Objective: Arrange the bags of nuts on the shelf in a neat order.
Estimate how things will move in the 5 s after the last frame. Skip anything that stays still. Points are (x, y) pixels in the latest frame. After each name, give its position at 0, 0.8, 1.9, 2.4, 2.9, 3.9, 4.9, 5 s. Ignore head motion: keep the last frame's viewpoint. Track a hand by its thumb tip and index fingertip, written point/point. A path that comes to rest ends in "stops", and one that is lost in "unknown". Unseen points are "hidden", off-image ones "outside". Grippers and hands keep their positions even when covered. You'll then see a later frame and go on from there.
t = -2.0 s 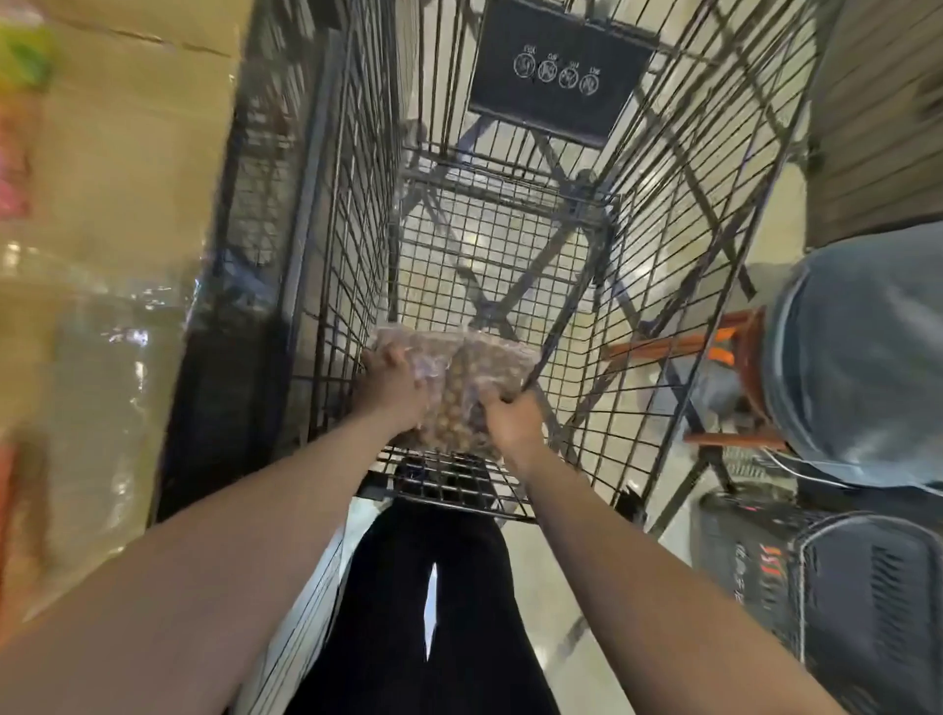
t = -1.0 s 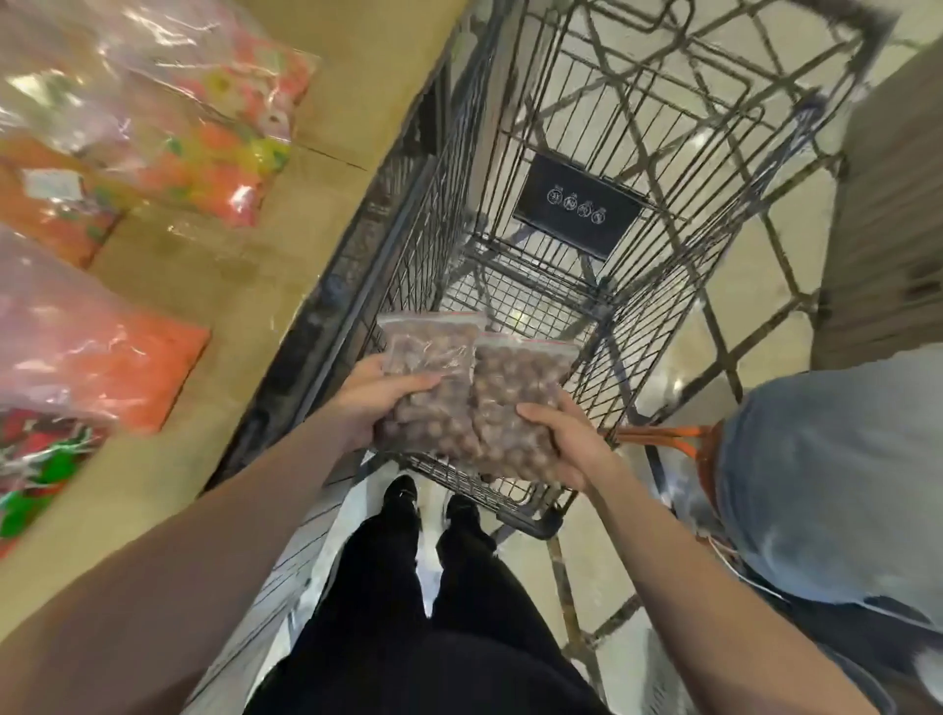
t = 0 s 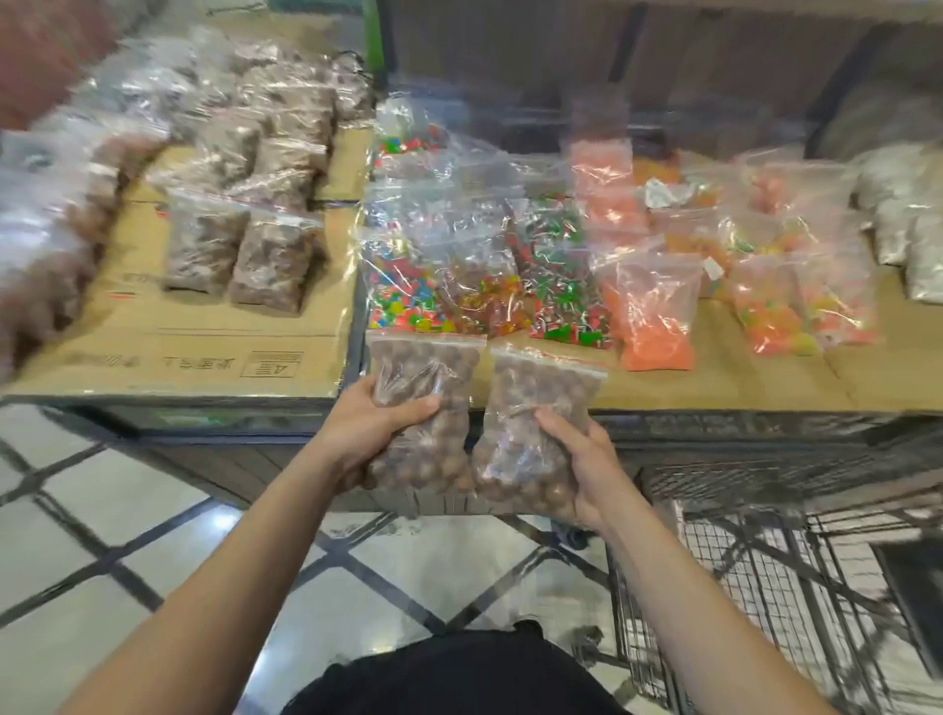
zip bag of round brown nuts: (421, 410) outside (78, 147) (173, 132) (143, 116) (121, 107) hidden hidden
zip bag of round brown nuts: (530, 427) (59, 387) (69, 110) (93, 81) (81, 102) (79, 135) outside hidden
left hand: (440, 409)/(424, 391) outside (73, 129)/(67, 131) (170, 107)/(163, 120) (125, 109)/(116, 91) (13, 152)/(34, 139) (152, 295)/(195, 271) (195, 342)/(241, 312)
right hand: (534, 417)/(532, 405) (117, 366)/(144, 354) (130, 131)/(152, 141) (138, 113)/(186, 135) (104, 112)/(169, 148) (127, 165)/(158, 155) (189, 329)/(256, 314) (223, 378)/(289, 362)

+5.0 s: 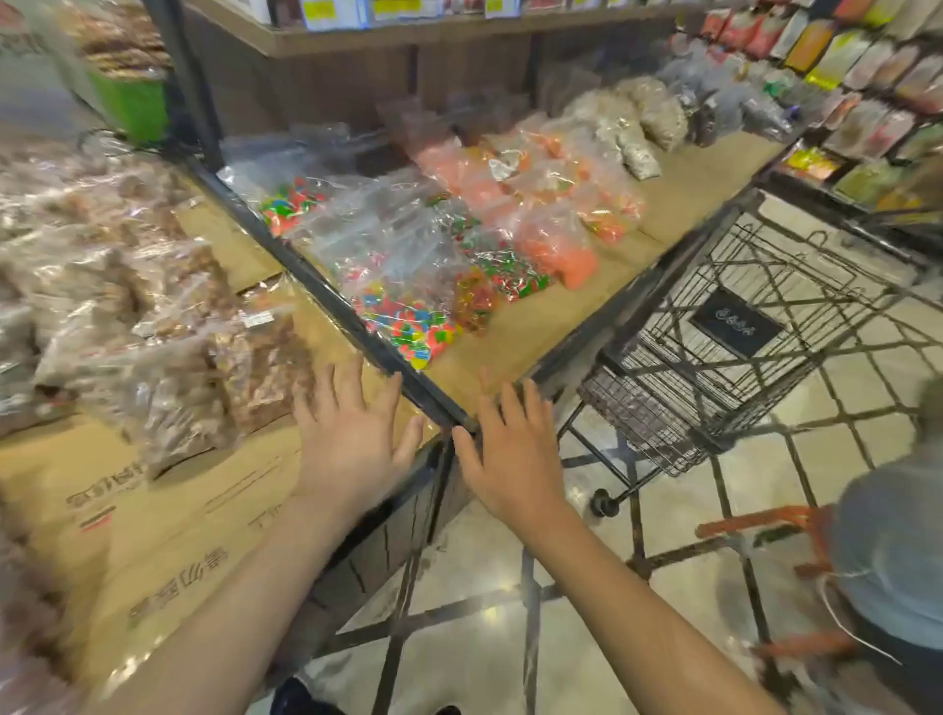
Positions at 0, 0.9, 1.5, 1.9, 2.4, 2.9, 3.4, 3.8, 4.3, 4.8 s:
zip bag of round brown nuts: hidden (622, 384) (622, 384) (622, 380) (605, 397) (622, 388) (661, 342) (612, 360) (495, 434) (365, 477)
zip bag of round brown nuts: hidden (661, 402) (661, 402) (660, 399) (644, 414) (667, 403) (711, 360) (665, 345) (554, 371) (422, 372)
left hand: (419, 418)/(395, 385) (664, 355)/(656, 335) (670, 353)/(659, 346) (636, 381)/(626, 360) (631, 395)/(606, 385) (646, 386)/(621, 379) (684, 334)/(671, 337) (642, 347)/(606, 340) (523, 422)/(486, 414) (385, 444)/(339, 461)
right hand: (460, 428)/(481, 387) (687, 366)/(702, 362) (701, 376)/(709, 377) (675, 411)/(675, 420) (642, 408)/(645, 423) (665, 405)/(673, 408) (715, 354)/(703, 371) (664, 349)/(643, 347) (553, 381)/(542, 358) (421, 382)/(401, 369)

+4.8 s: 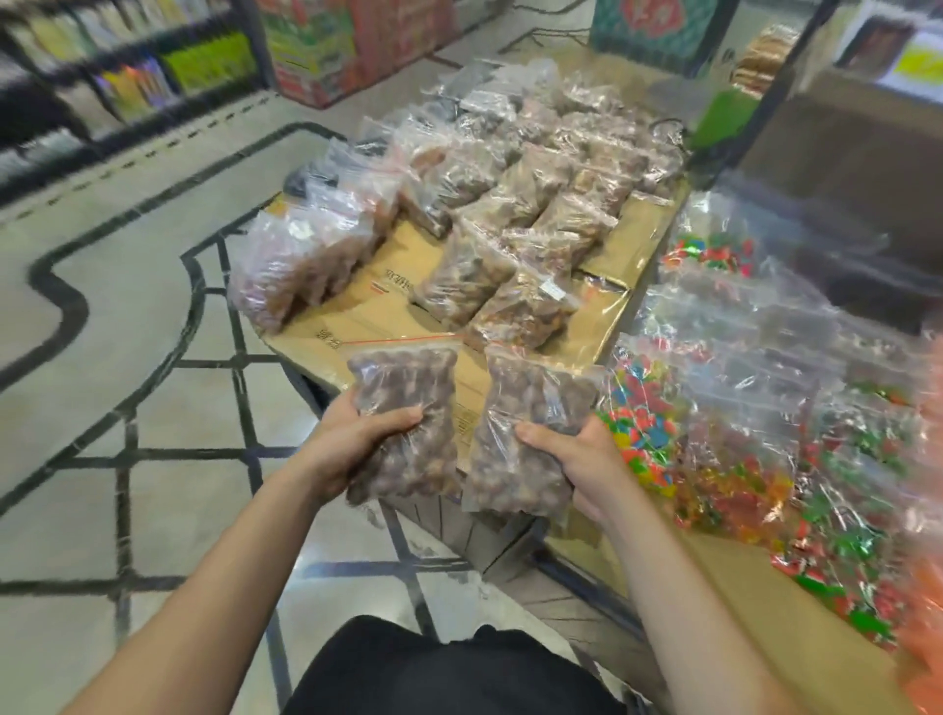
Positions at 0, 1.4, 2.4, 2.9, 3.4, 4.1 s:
zip bag of round brown nuts: (404, 422) (400, 223) (418, 205) stops
zip bag of round brown nuts: (526, 435) (455, 306) (407, 290) (399, 287) (393, 298) (393, 298)
left hand: (424, 420)/(409, 392) (411, 200)/(399, 206) (363, 203)/(375, 189) (341, 193)/(355, 184) (388, 167)/(395, 164) (457, 133)/(461, 127)
right hand: (512, 437)/(525, 414) (430, 255)/(445, 266) (374, 212)/(406, 248) (369, 232)/(439, 235) (398, 182)/(432, 178) (464, 127)/(481, 123)

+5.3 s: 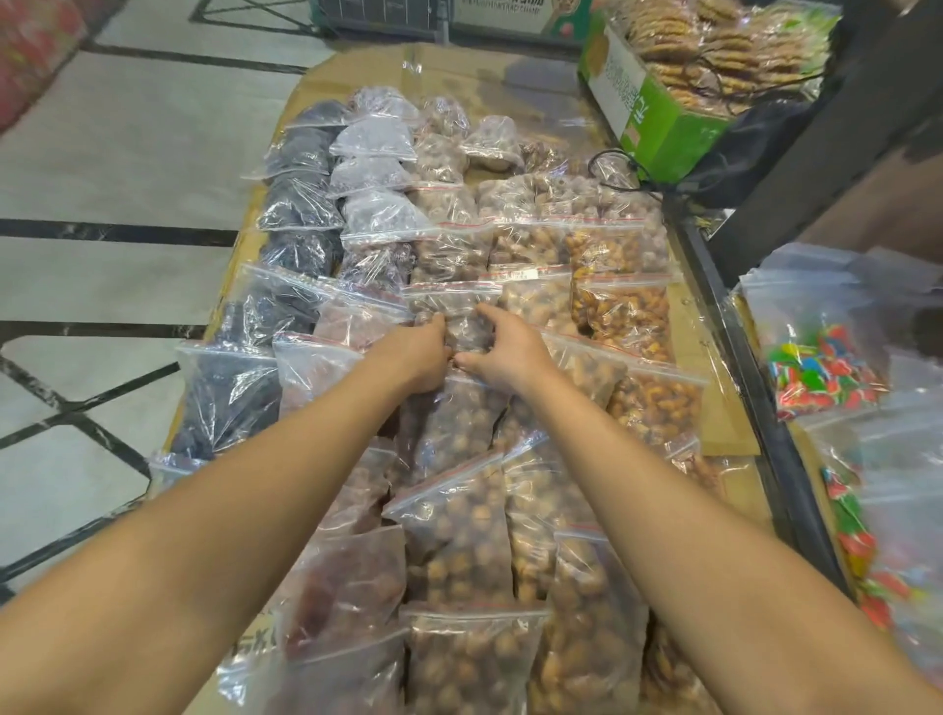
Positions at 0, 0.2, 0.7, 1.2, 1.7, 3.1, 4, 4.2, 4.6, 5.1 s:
zip bag of round brown nuts: (454, 420) (454, 420) (454, 420) (450, 411) (452, 422) (459, 438) (454, 443) (451, 449) (454, 456) (454, 456)
zip bag of round brown nuts: (457, 534) (457, 534) (457, 534) (457, 534) (457, 534) (457, 534) (457, 534) (457, 534) (494, 591) (478, 580)
left hand: (444, 348)/(438, 317) (433, 351)/(437, 333) (441, 377)/(431, 318) (433, 447)/(421, 417) (449, 446)/(417, 417) (455, 473)/(417, 409) (429, 524)/(448, 440) (429, 527)/(448, 440) (460, 615)/(468, 592) (461, 617)/(411, 559)
right hand: (451, 357)/(478, 304) (459, 347)/(476, 308) (459, 357)/(472, 314) (472, 424)/(499, 416) (480, 446)/(489, 409) (464, 465)/(504, 438) (467, 508)/(471, 436) (472, 524)/(469, 441) (511, 580)/(526, 593) (483, 604)/(532, 562)

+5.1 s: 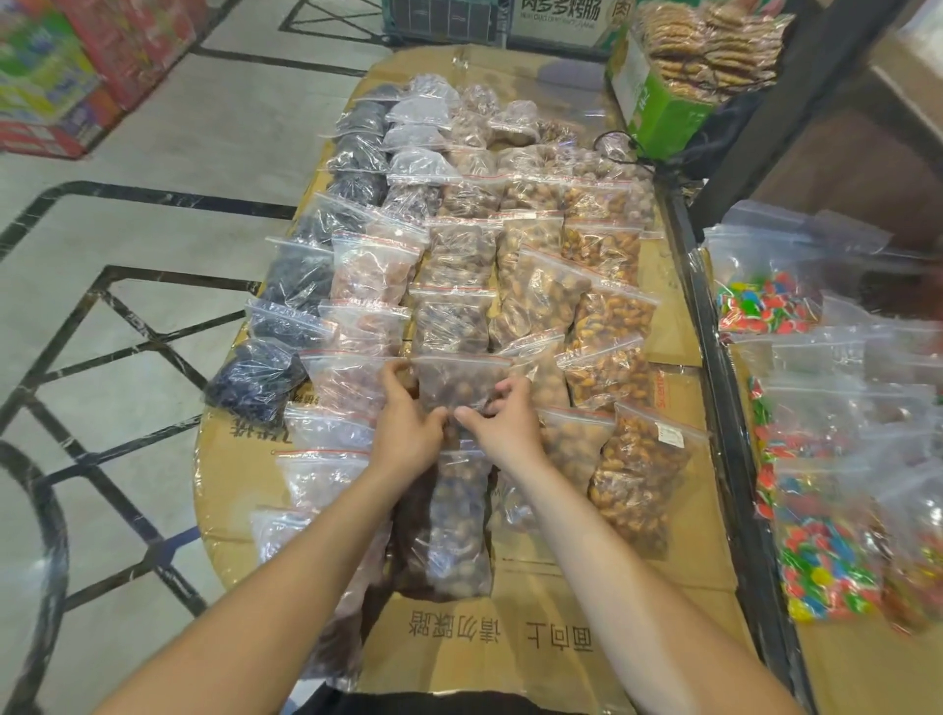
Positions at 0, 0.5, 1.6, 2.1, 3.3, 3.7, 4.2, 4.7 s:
zip bag of round brown nuts: (455, 395) (454, 400) (446, 405) (446, 406) (451, 418) stops
zip bag of round brown nuts: (446, 523) (446, 523) (446, 523) (446, 523) (442, 506) (444, 507) (439, 564) (439, 564)
left hand: (440, 410)/(410, 366) (445, 426)/(446, 386) (459, 490)/(444, 437) (461, 493)/(442, 428) (440, 566)/(435, 511) (438, 568)/(434, 496) (495, 462)/(468, 406) (503, 455)/(465, 394)
right hand: (456, 409)/(495, 389) (464, 410)/(494, 382) (461, 429)/(493, 403) (457, 450)/(486, 425) (453, 557)/(468, 493) (457, 562)/(470, 493) (524, 432)/(513, 408) (523, 404)/(515, 380)

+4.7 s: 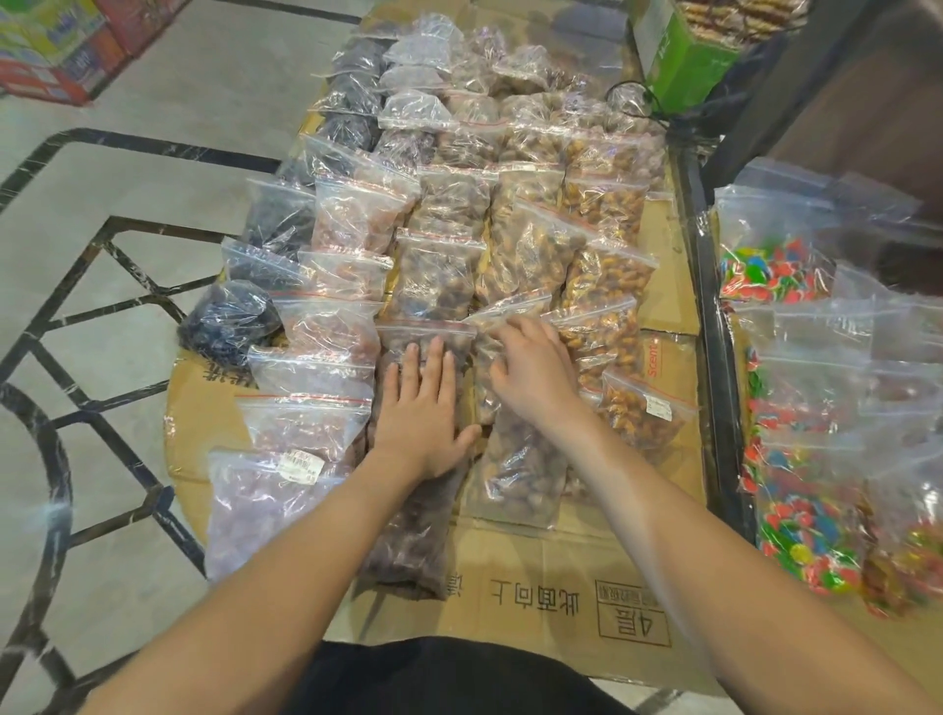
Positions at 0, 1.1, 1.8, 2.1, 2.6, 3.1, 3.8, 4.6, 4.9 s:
zip bag of tan oval nuts: (529, 254) (534, 248) (523, 258) (522, 270) (529, 274) (529, 274) (529, 274) (533, 269) (538, 270)
left hand: (479, 412)/(443, 349) (489, 291)/(460, 242) (497, 231)/(471, 190) (501, 241)/(471, 196) (522, 207)/(508, 198) (513, 221)/(513, 197) (519, 215)/(516, 184) (517, 261)/(508, 255) (530, 277)/(502, 268)
right hand: (501, 360)/(495, 336) (504, 242)/(508, 231) (521, 209)/(528, 203) (531, 229)/(529, 223) (545, 201)/(560, 207) (524, 217)/(553, 199) (533, 192)/(548, 212) (570, 245)/(585, 236) (541, 276)/(569, 258)

